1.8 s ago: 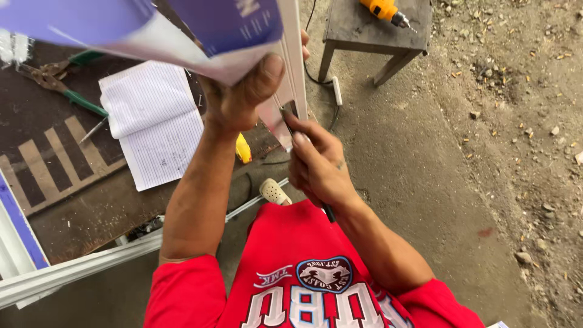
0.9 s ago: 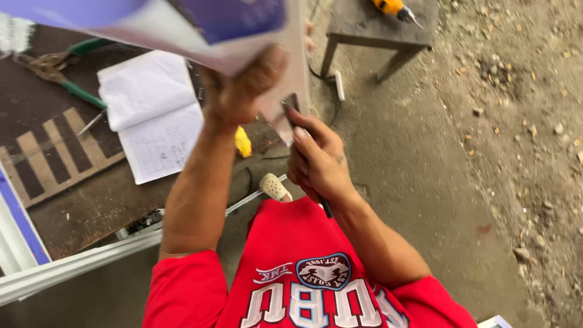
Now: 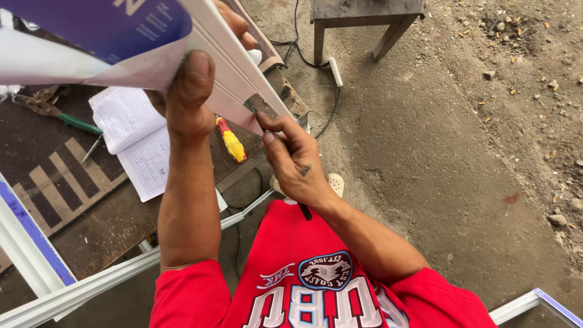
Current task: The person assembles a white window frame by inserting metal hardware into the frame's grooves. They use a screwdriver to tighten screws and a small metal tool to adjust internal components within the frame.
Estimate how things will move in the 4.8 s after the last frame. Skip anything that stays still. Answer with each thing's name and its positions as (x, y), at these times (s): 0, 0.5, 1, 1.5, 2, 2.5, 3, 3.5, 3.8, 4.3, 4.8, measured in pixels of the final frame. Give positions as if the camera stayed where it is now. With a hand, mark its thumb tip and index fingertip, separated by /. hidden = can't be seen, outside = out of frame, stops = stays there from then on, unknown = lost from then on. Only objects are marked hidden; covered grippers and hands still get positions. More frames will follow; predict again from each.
white window frame with purple protective film: (219, 64) (214, 60) (216, 56) (218, 62) (206, 56) (212, 60) (216, 59) (215, 62) (209, 58) (213, 65) (218, 64)
thin dark metal file: (281, 164) (284, 160) (285, 159) (287, 163) (280, 161) (280, 160) (283, 159) (283, 166) (284, 173) (291, 178) (292, 182)
left hand: (203, 67)/(223, 30) (205, 63)/(222, 25) (222, 59)/(222, 28) (231, 63)/(214, 33) (207, 60)/(217, 24) (207, 61)/(222, 24) (204, 64)/outside (205, 71)/(206, 8) (201, 64)/(212, 7) (202, 68)/(212, 13) (201, 60)/(214, 11)
right hand: (270, 142)/(260, 128) (274, 137)/(264, 126) (278, 140)/(269, 127) (278, 140)/(268, 130) (271, 139)/(262, 128) (268, 139)/(260, 125) (270, 140)/(259, 127) (267, 142)/(258, 129) (270, 147)/(260, 131) (275, 151)/(264, 137) (286, 162)/(276, 144)

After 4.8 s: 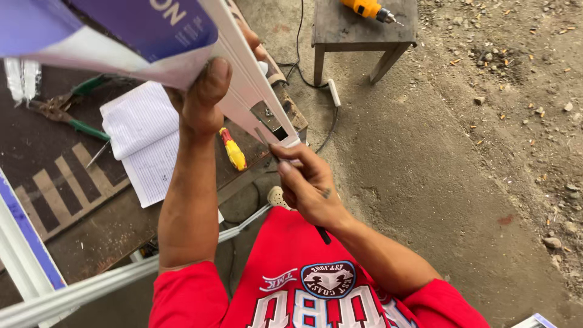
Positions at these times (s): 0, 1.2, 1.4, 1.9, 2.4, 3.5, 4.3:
thin dark metal file: (291, 184) (287, 161) (279, 156) (278, 151) (284, 158) stops
left hand: (220, 66)/(231, 27) (218, 73)/(238, 40) (221, 72)/(233, 38) (222, 61)/(232, 32) (230, 68)/(235, 44) stops
right hand: (287, 165)/(277, 149) (284, 163)/(273, 136) (275, 153)/(266, 127) (274, 149)/(265, 129) (279, 154)/(268, 135) (270, 148)/(262, 135) (268, 148)/(260, 134)

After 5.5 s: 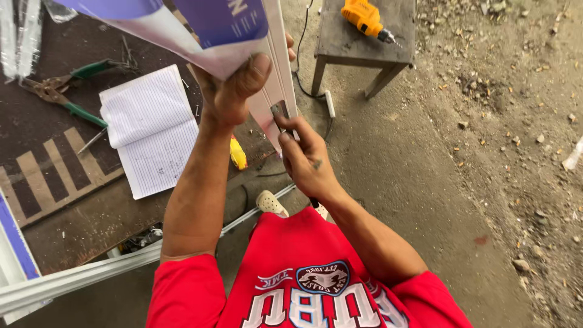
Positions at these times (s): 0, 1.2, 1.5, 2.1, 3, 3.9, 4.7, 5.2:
white window frame with purple protective film: (262, 66) (264, 61) (265, 70) (271, 77) (289, 131) (276, 83) (276, 83) (265, 111)
thin dark metal file: (292, 155) (298, 156) (293, 159) (315, 187) (342, 213) (213, 159) stops
white window latch handle: hidden hidden hidden hidden hidden (222, 74) (323, 108) (274, 129)
left hand: (264, 62)/(273, 40) (263, 60)/(269, 29) (264, 68)/(272, 36) (262, 63)/(265, 28) (287, 123)/(253, 92) (207, 141)/(195, 134) (247, 136)/(238, 124) (291, 136)/(243, 117)
right hand: (287, 144)/(279, 132) (288, 148)/(279, 134) (284, 144)/(277, 129) (302, 175)/(292, 158) (337, 200)/(331, 180) (296, 67)/(296, 62) (333, 129)/(335, 106) (299, 135)/(309, 115)

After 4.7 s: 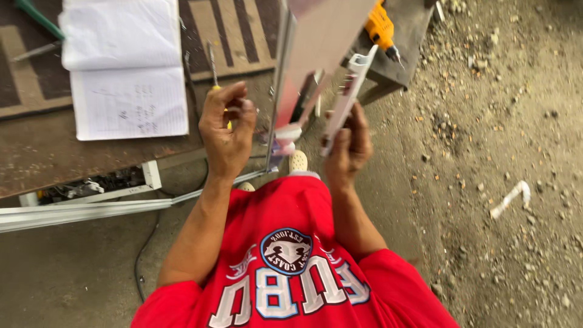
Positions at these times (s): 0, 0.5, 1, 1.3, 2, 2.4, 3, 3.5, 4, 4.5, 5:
white window frame with purple protective film: (314, 55) (290, 78) (293, 85) (294, 85) (304, 82) (306, 82) (310, 79) (321, 77) (342, 39) (261, 52) (234, 59)
white window latch handle: (346, 98) (294, 103) (291, 99) (288, 100) (289, 102) (292, 102) (294, 105) (302, 98) (304, 101) stops
left hand: (248, 104)/(242, 87) (304, 118)/(258, 78) (305, 113)/(264, 79) (308, 111)/(265, 81) (312, 110)/(269, 81) (310, 109)/(274, 80) (312, 114)/(270, 77) (317, 104)/(277, 72) (324, 113)/(270, 55) (320, 109)/(279, 70) (315, 116)/(284, 87)
right hand: (344, 125)/(351, 102) (304, 122)/(322, 103) (309, 118)/(330, 101) (312, 118)/(329, 103) (304, 117)/(319, 112) (308, 116)/(322, 113) (314, 121)/(328, 111) (311, 118)/(340, 94) (307, 118)/(312, 107) (307, 123)/(309, 103) (305, 122)/(313, 102)

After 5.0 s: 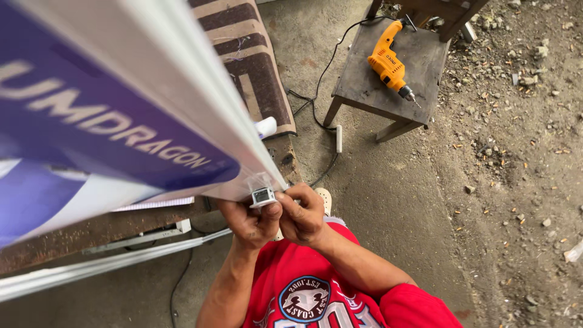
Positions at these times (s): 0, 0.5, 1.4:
white window frame with purple protective film: (214, 150) (286, 140) (286, 140)
white window latch handle: (263, 200) (262, 221) (150, 152)
left hand: (277, 210)/(253, 179) (269, 241)/(234, 220) (166, 160)/(145, 150)
right hand: (278, 205)/(278, 194) (273, 232)/(275, 224) (194, 175)/(201, 165)

